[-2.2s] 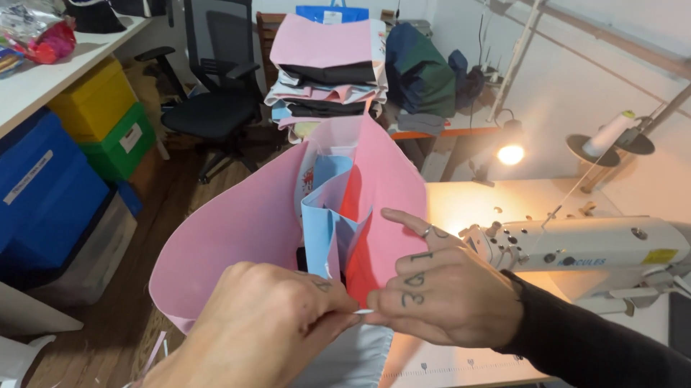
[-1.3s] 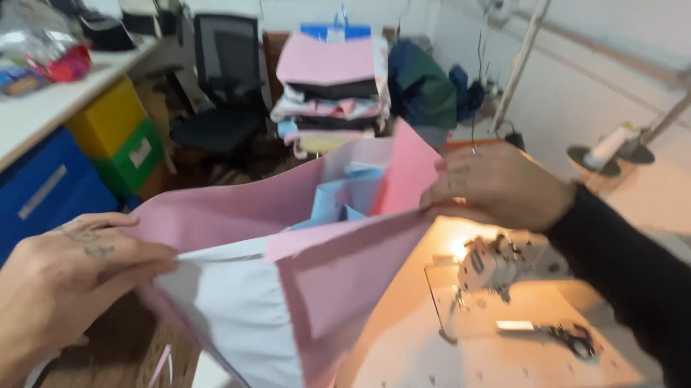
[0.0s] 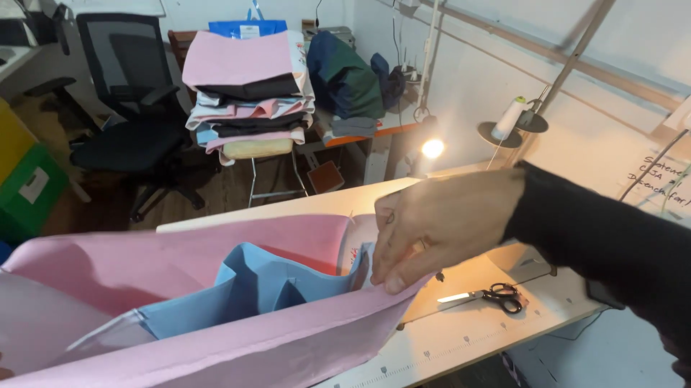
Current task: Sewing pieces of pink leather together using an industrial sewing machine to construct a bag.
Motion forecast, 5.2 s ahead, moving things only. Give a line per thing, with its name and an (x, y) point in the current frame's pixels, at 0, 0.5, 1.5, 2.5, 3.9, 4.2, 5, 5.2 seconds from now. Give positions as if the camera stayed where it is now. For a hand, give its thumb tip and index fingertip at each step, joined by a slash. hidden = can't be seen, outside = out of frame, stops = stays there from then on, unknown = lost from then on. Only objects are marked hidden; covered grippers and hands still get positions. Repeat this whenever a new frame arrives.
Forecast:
pink leather bag with blue inner pockets: (221, 307) (208, 314) (199, 309) (220, 303) (233, 296) (242, 297) (226, 300) (241, 286)
right hand: (398, 293)/(381, 291) (395, 275)/(388, 259) (379, 248)/(371, 243) (385, 277)/(383, 255) (356, 356)/(337, 329) (360, 301)/(332, 274) (338, 298)/(347, 276) (350, 291)/(352, 273)

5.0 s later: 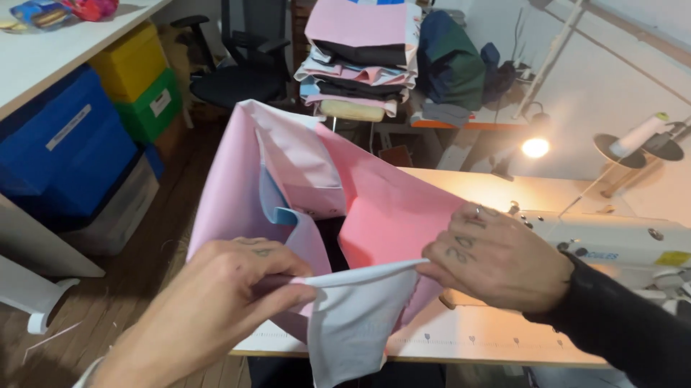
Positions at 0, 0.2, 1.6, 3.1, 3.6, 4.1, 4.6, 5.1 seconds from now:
pink leather bag with blue inner pockets: (324, 242) (339, 235) (343, 220) (363, 230) (362, 233) (341, 208) (327, 204) (351, 218)
left hand: (310, 298)/(301, 289) (329, 285)/(314, 282) (367, 301)/(349, 289) (192, 196)/(192, 185) (367, 169)/(366, 147) (486, 235)/(469, 230) (443, 233)/(442, 228) (404, 231)/(397, 226)
right hand: (422, 278)/(437, 261) (433, 277)/(441, 260) (413, 315)/(389, 281) (529, 225)/(522, 217) (524, 230)/(517, 221) (505, 235)/(498, 227) (483, 241)/(467, 220) (479, 241)/(468, 233)

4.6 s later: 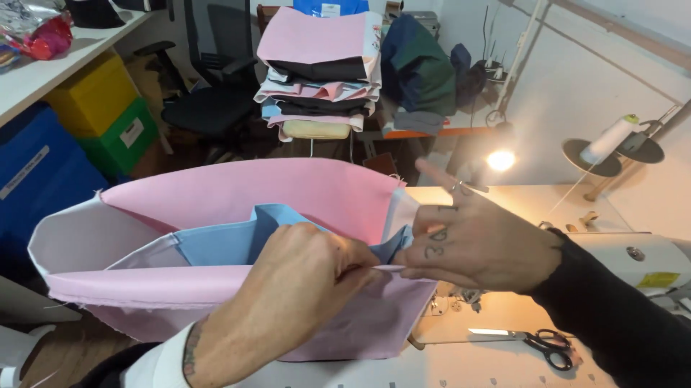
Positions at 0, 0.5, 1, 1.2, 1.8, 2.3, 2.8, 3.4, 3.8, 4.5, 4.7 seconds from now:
pink leather bag with blue inner pockets: (238, 259) (266, 271) (263, 284) (258, 279) (253, 276) (274, 289) (272, 299) (278, 294) (324, 270) (248, 280) (273, 272)
left hand: (370, 276)/(372, 268) (319, 283)/(315, 276) (281, 304)/(282, 289) (250, 292)/(248, 280) (227, 289)/(225, 283) (172, 302)/(178, 287) (145, 305)/(147, 291) (94, 344)/(130, 333) (182, 144)/(226, 206) (211, 304)/(199, 284) (251, 296)/(250, 280)
right hand: (415, 279)/(400, 255) (409, 282)/(398, 273) (354, 299)/(350, 287) (348, 282)/(348, 270) (276, 289)/(269, 272) (278, 289)/(289, 278) (245, 296)/(255, 285) (214, 332)/(210, 335) (156, 338)/(204, 313) (415, 209)/(402, 186) (383, 255)/(360, 223)

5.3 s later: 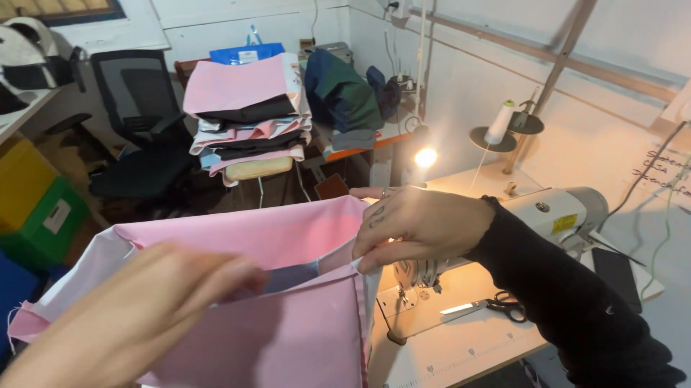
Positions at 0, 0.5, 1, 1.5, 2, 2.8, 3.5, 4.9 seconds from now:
pink leather bag with blue inner pockets: (232, 296) (218, 308) (230, 304) (274, 296) (247, 304) (235, 301) (245, 309) (244, 304)
left hand: (233, 281)/(246, 288) (325, 286)/(305, 292) (305, 304)/(297, 302) (138, 337)/(142, 321) (35, 307)/(69, 315) (285, 273)/(275, 265) (193, 324)/(197, 308) (258, 290)/(250, 283)
right hand: (368, 271)/(364, 267) (370, 272)/(370, 267) (359, 283)/(357, 275) (399, 241)/(401, 234) (377, 240)/(379, 236) (362, 252)/(358, 245) (370, 248)/(364, 241) (368, 253)/(367, 249)

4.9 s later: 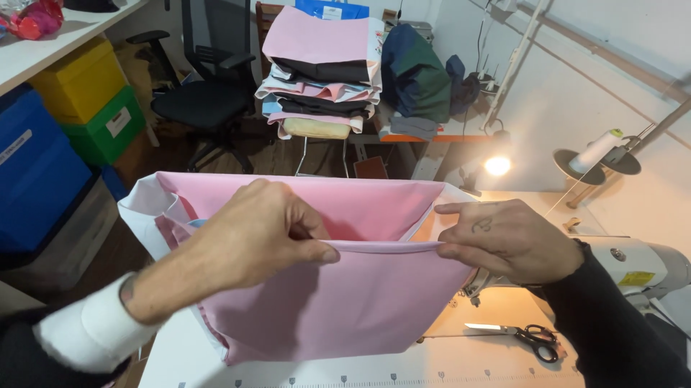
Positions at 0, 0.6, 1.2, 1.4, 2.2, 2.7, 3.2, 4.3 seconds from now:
pink leather bag with blue inner pockets: (313, 264) (305, 269) (306, 274) (305, 271) (321, 275) (333, 265) (326, 273) (320, 277)
left hand: (336, 255)/(326, 246) (337, 262)/(326, 252) (331, 256)/(323, 248) (330, 260)/(324, 251) (190, 293)/(215, 270) (207, 244)/(164, 255) (213, 259)/(216, 239) (290, 266)/(294, 254)
right hand: (448, 251)/(446, 247) (410, 255)/(410, 240) (352, 257)/(378, 241) (348, 266)/(371, 249) (374, 249)/(397, 235) (369, 252)/(390, 240) (366, 260)/(388, 248) (342, 274)/(350, 243)

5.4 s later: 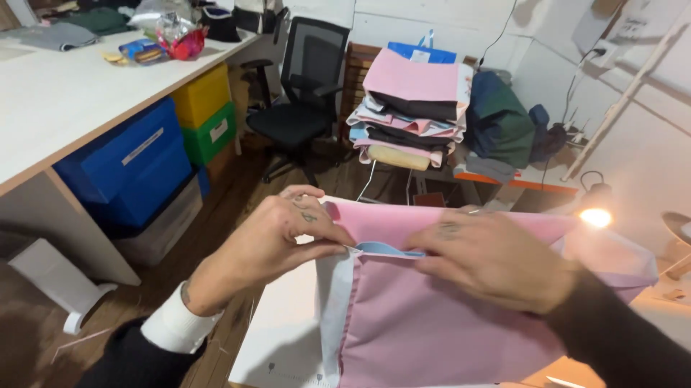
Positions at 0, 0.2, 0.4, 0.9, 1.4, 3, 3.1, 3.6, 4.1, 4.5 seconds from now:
pink leather bag with blue inner pockets: (459, 296) (453, 291) (445, 291) (447, 281) (463, 292) (402, 277) (402, 280) (434, 284) (432, 293) (385, 283)
left hand: (343, 255)/(350, 241) (337, 252)/(343, 236) (335, 255)/(337, 233) (332, 219)/(333, 212) (389, 265)/(385, 253) unknown
right hand: (422, 269)/(406, 240) (386, 265)/(382, 250) (412, 269)/(388, 241) (433, 260)/(395, 239) (454, 283)/(423, 250) (609, 353)/(614, 322) (608, 352)/(610, 319) unknown

